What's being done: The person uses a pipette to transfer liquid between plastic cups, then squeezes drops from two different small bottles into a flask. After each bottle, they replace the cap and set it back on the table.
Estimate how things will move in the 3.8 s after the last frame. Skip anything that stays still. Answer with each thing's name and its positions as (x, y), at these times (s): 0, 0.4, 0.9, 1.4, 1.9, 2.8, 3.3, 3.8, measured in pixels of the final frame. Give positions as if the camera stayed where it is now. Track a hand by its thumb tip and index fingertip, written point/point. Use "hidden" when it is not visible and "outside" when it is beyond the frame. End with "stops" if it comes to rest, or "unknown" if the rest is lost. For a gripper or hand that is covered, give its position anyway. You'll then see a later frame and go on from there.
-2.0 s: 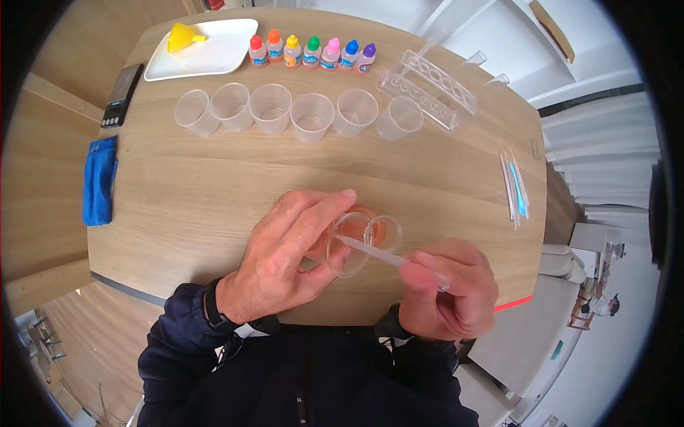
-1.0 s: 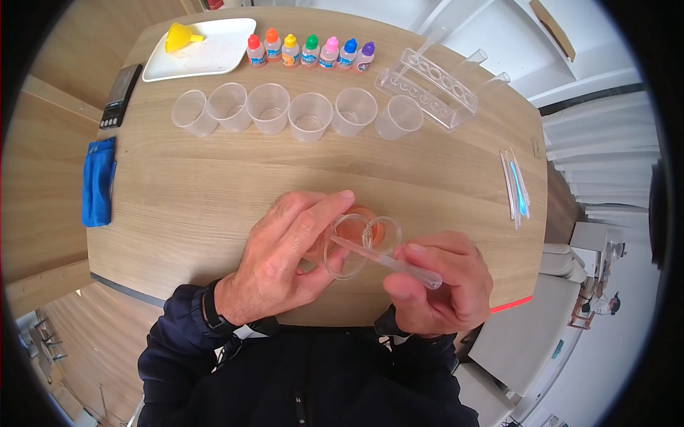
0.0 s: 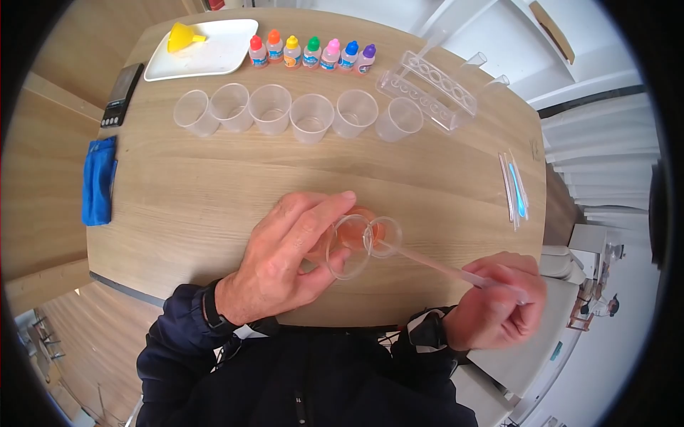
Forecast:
clear plastic pipette: (453, 272) (460, 266) (393, 266) (388, 266) (389, 266) (459, 291) (446, 264) (401, 268)
right hand: (487, 297)/(501, 269) (503, 282)/(501, 276) (375, 277)/(417, 269) (355, 281)/(406, 257) (356, 286)/(408, 254) (481, 341)/(506, 283) (469, 273)/(481, 265) (390, 281)/(432, 268)

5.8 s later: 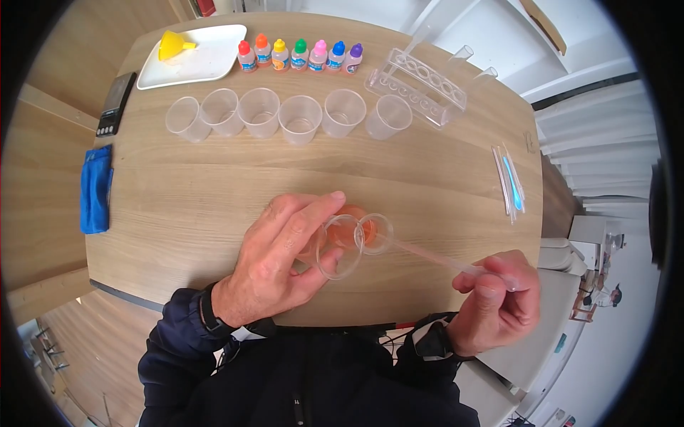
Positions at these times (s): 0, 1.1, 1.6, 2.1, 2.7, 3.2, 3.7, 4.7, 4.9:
clear plastic pipette: (455, 265) (380, 264) (379, 264) (380, 264) (448, 264) (450, 287) (375, 266) stops
right hand: (479, 282)/(496, 263) (356, 276)/(399, 252) (356, 282)/(399, 249) (355, 284)/(399, 249) (471, 286)/(492, 267) (474, 317)/(495, 294) (355, 275)/(392, 261) (353, 289)/(395, 251) (351, 292)/(395, 251)

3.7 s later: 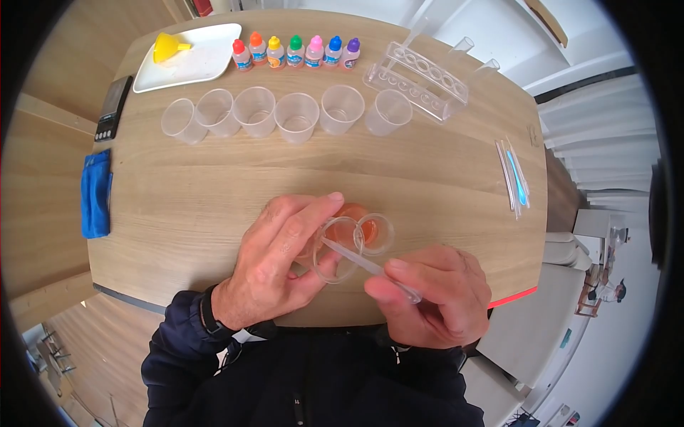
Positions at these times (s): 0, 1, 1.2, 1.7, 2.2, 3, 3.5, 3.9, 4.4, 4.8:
clear plastic pipette: (373, 269) (377, 268) (377, 268) (407, 278) (443, 260) (378, 267) stops
right hand: (353, 278)/(390, 265) (352, 293)/(394, 254) (350, 296)/(394, 254) (397, 318)/(451, 272) (451, 286)/(481, 264) (360, 281)/(395, 263) (355, 284)/(391, 254) (352, 287)/(395, 253) (354, 289)/(399, 248) (353, 288)/(398, 247)

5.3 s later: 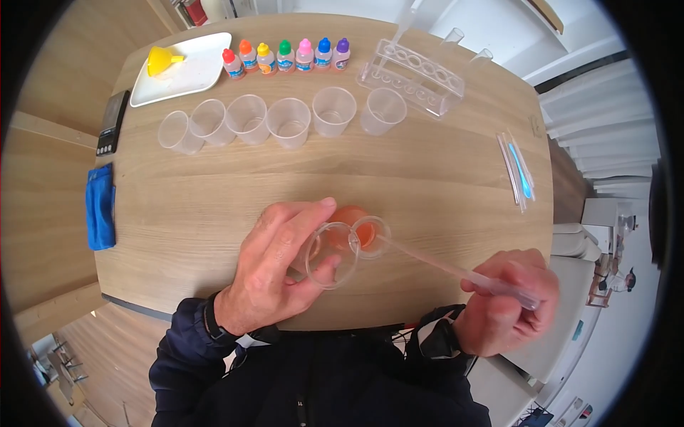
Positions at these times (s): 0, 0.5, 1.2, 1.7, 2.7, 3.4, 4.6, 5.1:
clear plastic pipette: (462, 272) (459, 269) (365, 283) (362, 287) (465, 289) (440, 293) (362, 287) (367, 289)
right hand: (470, 323)/(511, 266) (482, 295)/(499, 273) (348, 297)/(377, 275) (345, 303)/(375, 279) (459, 348)/(511, 287) (451, 339)/(475, 306) (343, 306)/(376, 282) (345, 322)/(385, 285)

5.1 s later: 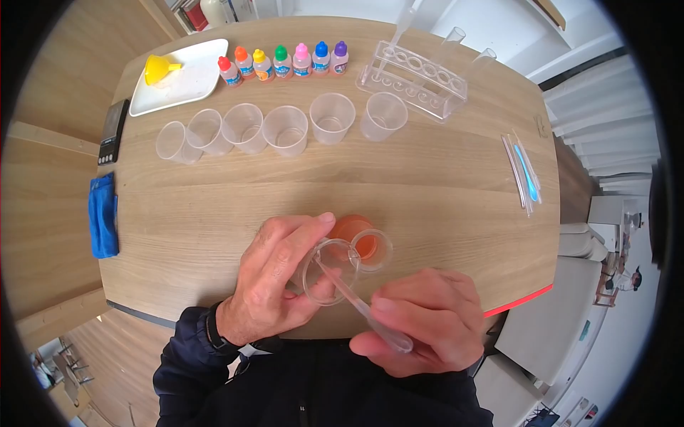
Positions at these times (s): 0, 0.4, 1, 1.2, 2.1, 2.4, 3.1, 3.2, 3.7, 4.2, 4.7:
clear plastic pipette: (362, 306) (458, 297) (441, 318) (374, 307) (354, 308) (356, 308) (428, 286) (443, 289) (359, 303) (352, 308) (364, 311)
right hand: (341, 338)/(380, 304) (447, 350)/(503, 299) (450, 368)/(479, 336) (357, 342)/(395, 323) (326, 341)/(369, 309) (330, 345)/(372, 310) (425, 322)/(470, 295) (453, 332)/(490, 300) (340, 326)/(376, 305) (331, 332)/(365, 310) (353, 360)/(396, 321)

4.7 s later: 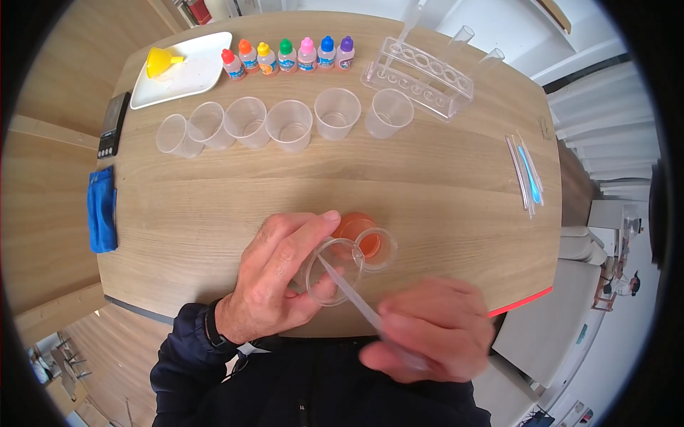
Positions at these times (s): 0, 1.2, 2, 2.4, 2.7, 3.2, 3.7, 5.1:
clear glass beaker: (324, 269) (135, 239) (112, 147) (116, 142) (107, 145) stops
clear plastic pipette: (369, 313) (423, 262) (429, 252) (428, 250) (430, 257) (451, 285) (421, 281) (372, 168)
conical flask with orange liquid: (364, 240) (364, 240) (364, 240) (364, 240) (364, 240) (364, 240) (362, 242) (357, 189)
left hand: (337, 272)/(332, 217) (178, 234)/(139, 197) (136, 146)/(112, 132) (139, 140)/(114, 131) (112, 161)/(83, 162) (291, 282)/(258, 227) (374, 278)/(369, 213) (262, 183)/(232, 130)
right hand: (357, 363)/(402, 324) (475, 255)/(470, 245) (466, 242)/(463, 237) (465, 240)/(461, 235) (477, 245)/(471, 244) (471, 284)/(484, 273) (419, 282)/(447, 276) (435, 181)/(406, 184)

